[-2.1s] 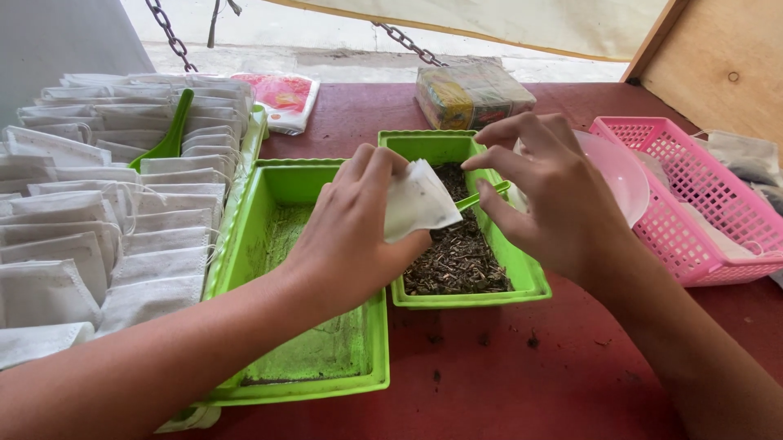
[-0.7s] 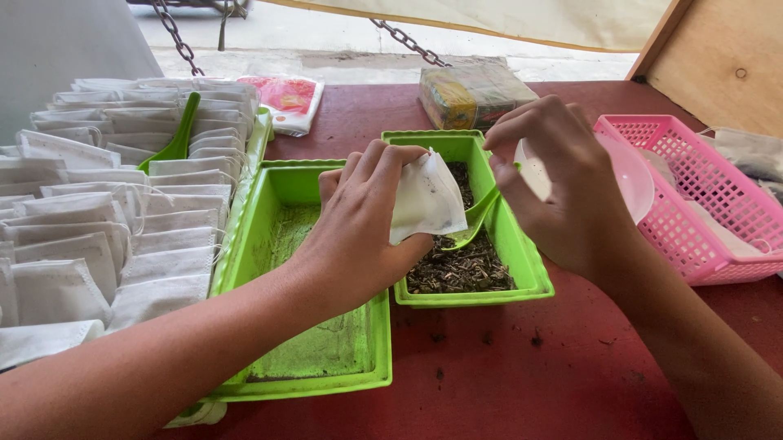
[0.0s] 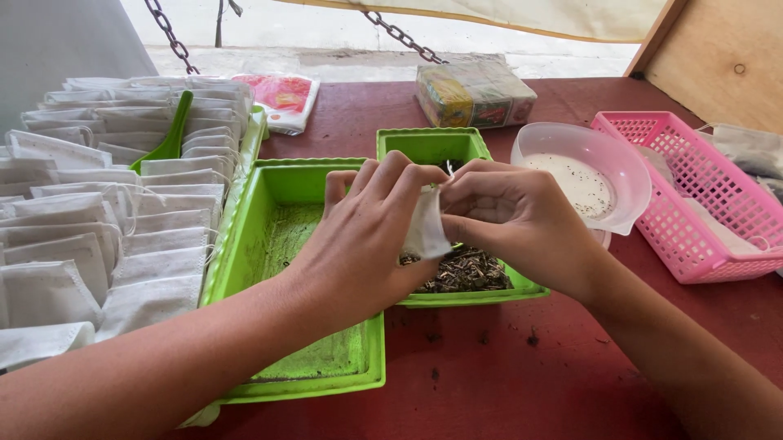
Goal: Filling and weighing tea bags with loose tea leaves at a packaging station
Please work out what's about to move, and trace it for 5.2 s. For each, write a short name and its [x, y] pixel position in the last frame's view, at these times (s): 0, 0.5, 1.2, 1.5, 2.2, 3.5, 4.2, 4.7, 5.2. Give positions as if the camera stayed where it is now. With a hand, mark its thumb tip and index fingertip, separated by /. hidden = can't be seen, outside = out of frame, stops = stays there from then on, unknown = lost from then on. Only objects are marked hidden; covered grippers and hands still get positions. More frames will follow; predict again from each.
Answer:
white drawstring tea bag: [425, 226] [415, 220] [395, 202] [399, 199] [397, 198] [391, 189] [396, 202] stops
green plastic spoon: [462, 216] [462, 216] [466, 181] [454, 192] [463, 232] [464, 208] [477, 182] [474, 179] [470, 179]
left hand: [438, 264]/[445, 189] [424, 253]/[431, 183] [423, 220]/[411, 161] [424, 210]/[419, 162] [422, 217]/[417, 157] [411, 209]/[386, 188] [413, 225]/[396, 193] stops
right hand: [437, 223]/[435, 217] [485, 193]/[453, 161] [495, 175]/[483, 161] [475, 185]/[474, 177] [484, 210]/[481, 221] [483, 184]/[485, 187] [506, 162]/[493, 169] [498, 163]/[484, 170] [498, 160]/[485, 163]

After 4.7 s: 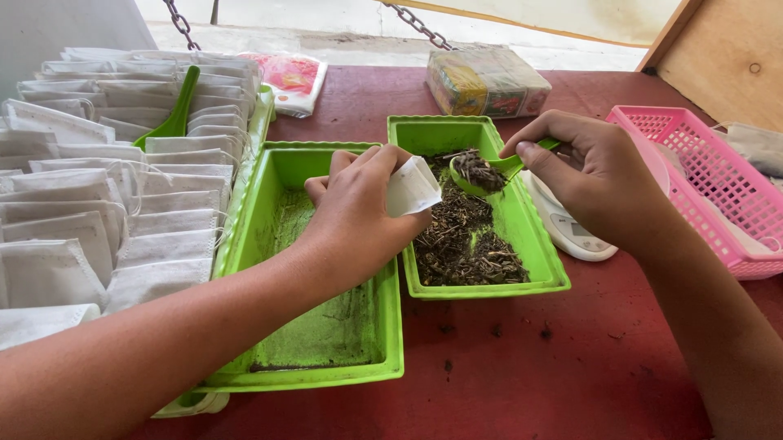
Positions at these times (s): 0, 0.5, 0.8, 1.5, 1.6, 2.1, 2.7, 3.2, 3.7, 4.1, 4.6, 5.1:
white drawstring tea bag: [412, 188] [414, 189] [413, 189] [424, 202] [426, 206] [422, 202] [417, 182] [408, 209] [425, 217] [452, 178] [465, 144] [460, 142]
green plastic spoon: [503, 166] [500, 166] [502, 164] [508, 161] [504, 167] [462, 169] [541, 108] [477, 218] stops
left hand: [427, 213]/[414, 178] [429, 215]/[416, 182] [428, 215]/[417, 181] [428, 234]/[427, 176] [429, 238]/[430, 177] [462, 219]/[434, 186] [458, 196]/[462, 175] [408, 185]/[497, 165] [420, 199]/[506, 118] [424, 158]/[447, 102] [449, 203]/[454, 167] [443, 192]/[450, 179]
right hand: [521, 152]/[505, 158] [522, 149]/[508, 151] [517, 150]/[513, 139] [529, 142]/[522, 144] [522, 147]/[514, 151] [484, 171]/[504, 170] [568, 102]/[593, 125] [474, 191]/[495, 159] [441, 249]/[438, 199] [467, 223]/[462, 179] [471, 175]/[470, 130] [473, 174]/[468, 152]

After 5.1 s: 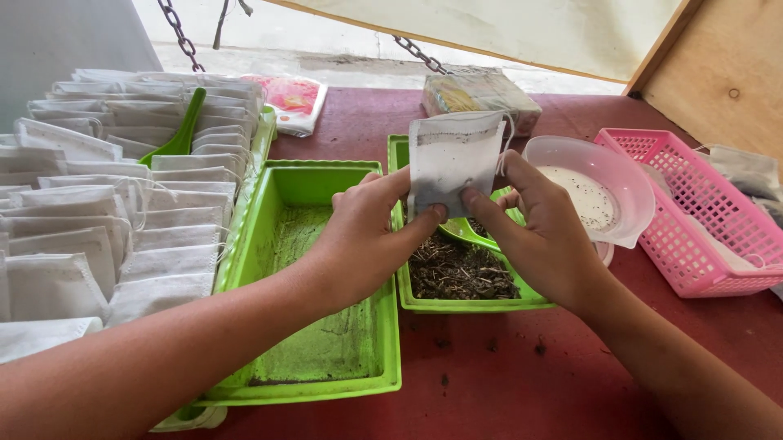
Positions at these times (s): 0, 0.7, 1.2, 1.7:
white drawstring tea bag: [454, 163] [465, 155] [460, 145] [466, 159]
left hand: [438, 210]/[445, 198] [429, 195]/[429, 199] [431, 194]/[424, 193] [435, 206]/[433, 196]

